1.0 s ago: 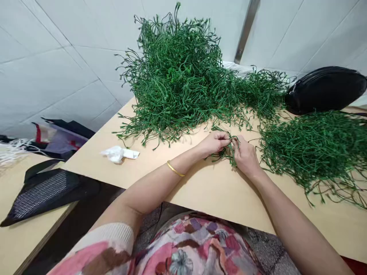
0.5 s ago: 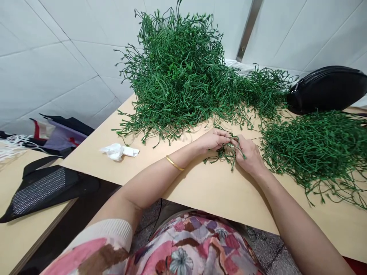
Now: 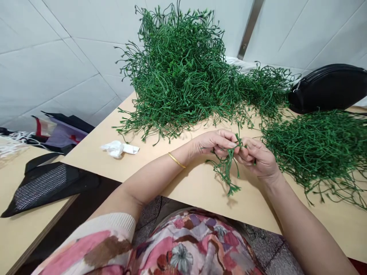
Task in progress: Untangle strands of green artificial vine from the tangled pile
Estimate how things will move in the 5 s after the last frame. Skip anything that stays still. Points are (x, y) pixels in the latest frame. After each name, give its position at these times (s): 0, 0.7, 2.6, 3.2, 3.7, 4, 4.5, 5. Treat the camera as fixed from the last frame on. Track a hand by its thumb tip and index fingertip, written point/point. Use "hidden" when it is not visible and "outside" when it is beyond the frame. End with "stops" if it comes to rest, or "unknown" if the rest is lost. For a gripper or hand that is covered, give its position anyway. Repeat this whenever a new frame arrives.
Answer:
small tangle of green artificial vine: (229, 163) (226, 122) (227, 146) (230, 148) (227, 156) (232, 163) (231, 152) (229, 141)
left hand: (235, 148)/(233, 149) (221, 109)/(219, 111) (229, 135)/(224, 139) (232, 146)/(233, 141) (228, 152)/(228, 151) (230, 156)/(231, 156) (233, 140)/(225, 142) (229, 137)/(219, 141)
right hand: (246, 145)/(239, 153) (309, 121)/(301, 121) unknown

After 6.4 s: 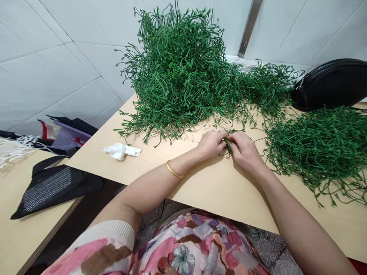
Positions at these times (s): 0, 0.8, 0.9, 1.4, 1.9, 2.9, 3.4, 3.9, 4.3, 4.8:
small tangle of green artificial vine: (227, 145) (229, 144) (229, 144) (229, 146) (228, 136) (232, 140) (236, 154) (234, 143) (227, 132) (237, 139)
left hand: (222, 142)/(227, 143) (224, 145)/(225, 148) (225, 145)/(226, 149) (223, 146)/(228, 147) (220, 140)/(221, 144) (233, 138)/(226, 144) (225, 126)/(222, 134) (219, 124)/(220, 124) (225, 101)/(234, 101) (235, 117)/(237, 121)
right hand: (232, 143)/(227, 144) (232, 144)/(230, 143) (232, 144)/(231, 144) (232, 147)/(230, 146) (245, 144)/(240, 151) (236, 140)/(233, 144) (273, 127)/(266, 140) unknown

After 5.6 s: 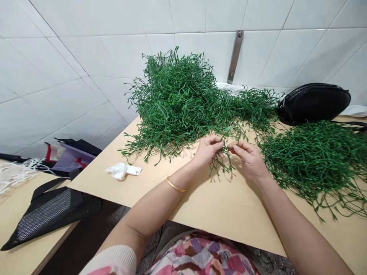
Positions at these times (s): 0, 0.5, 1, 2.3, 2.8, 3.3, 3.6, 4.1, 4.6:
left hand: (226, 145)/(221, 146) (223, 143)/(218, 145) (224, 142)/(221, 147) (221, 156)/(222, 157) (225, 154)/(227, 153) (222, 149)/(223, 144) (224, 151)/(223, 147) (224, 149)/(222, 150) (224, 149)/(223, 151)
right hand: (232, 147)/(231, 148) (232, 150)/(228, 147) (228, 154)/(229, 152) (227, 157)/(227, 158) (232, 148)/(236, 151) (234, 149)/(230, 150) (232, 151)/(228, 150) (230, 154)/(228, 151) (232, 152)/(228, 154)

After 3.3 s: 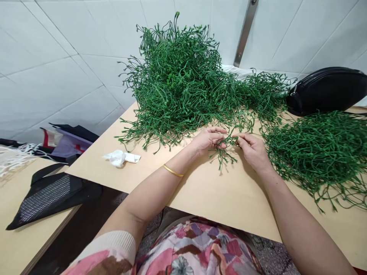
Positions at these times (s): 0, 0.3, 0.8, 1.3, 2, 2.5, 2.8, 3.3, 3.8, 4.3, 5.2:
small tangle of green artificial vine: (225, 150) (226, 150) (224, 152) (224, 153) (223, 153) (222, 155) (223, 154) (227, 152) (222, 148) (220, 149) (218, 149)
left hand: (225, 139)/(226, 134) (227, 141)/(226, 136) (226, 139)/(225, 139) (226, 138)/(226, 141) (227, 140)/(226, 139) (229, 142)/(226, 140) (230, 141)/(227, 140) (235, 146)/(227, 147) (227, 137)/(220, 141) (222, 138)/(220, 135) (223, 146)/(223, 143)
right hand: (238, 139)/(233, 140) (235, 141)/(231, 139) (233, 144)/(230, 141) (235, 142)/(231, 144) (230, 145)/(228, 143) (230, 148)/(224, 148) (230, 147)/(229, 153) (242, 139)/(243, 138) (237, 139)/(238, 135) (248, 136)/(244, 147) (233, 146)/(233, 145)

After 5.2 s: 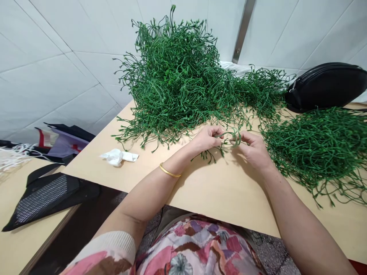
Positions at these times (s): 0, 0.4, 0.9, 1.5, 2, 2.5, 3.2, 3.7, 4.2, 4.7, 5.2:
small tangle of green artificial vine: (217, 147) (217, 147) (220, 150) (214, 140) (216, 143) (224, 150) (215, 138) (217, 144) (223, 146) (225, 150) (225, 151)
green artificial vine strand: hidden hidden hidden (227, 155) (297, 123) hidden hidden hidden hidden hidden hidden
green artificial vine strand: hidden hidden hidden hidden hidden hidden (227, 166) (302, 133) hidden hidden hidden
left hand: (222, 144)/(222, 140) (226, 138)/(222, 137) (231, 142)/(225, 143) (218, 131)/(212, 134) (222, 130)/(213, 135) (232, 141)/(225, 141) (218, 133)/(215, 136) (222, 136)/(219, 134) (229, 141)/(224, 141) (229, 144)/(227, 143) (229, 145)/(226, 144)
right hand: (232, 144)/(232, 142) (237, 136)/(233, 136) (229, 141)/(229, 145) (227, 142)/(232, 151) (289, 127)/(286, 129) (231, 139)/(230, 139) (228, 159)/(232, 163) (296, 136)/(295, 134) (233, 136)/(228, 138) (233, 144)/(226, 141) unknown

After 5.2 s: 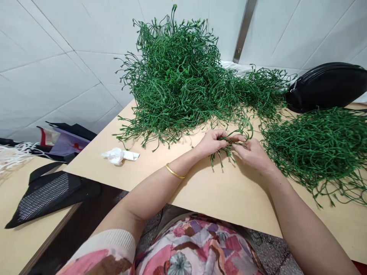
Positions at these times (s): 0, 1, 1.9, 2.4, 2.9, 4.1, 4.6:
small tangle of green artificial vine: (225, 150) (227, 148) (234, 147) (230, 145) (228, 146) (232, 151) (220, 148)
left hand: (229, 145)/(227, 143) (234, 141)/(227, 146) (239, 140)/(234, 148) (232, 138)/(224, 144) (231, 138)/(226, 145) (237, 149)/(231, 154) (222, 123)/(224, 131)

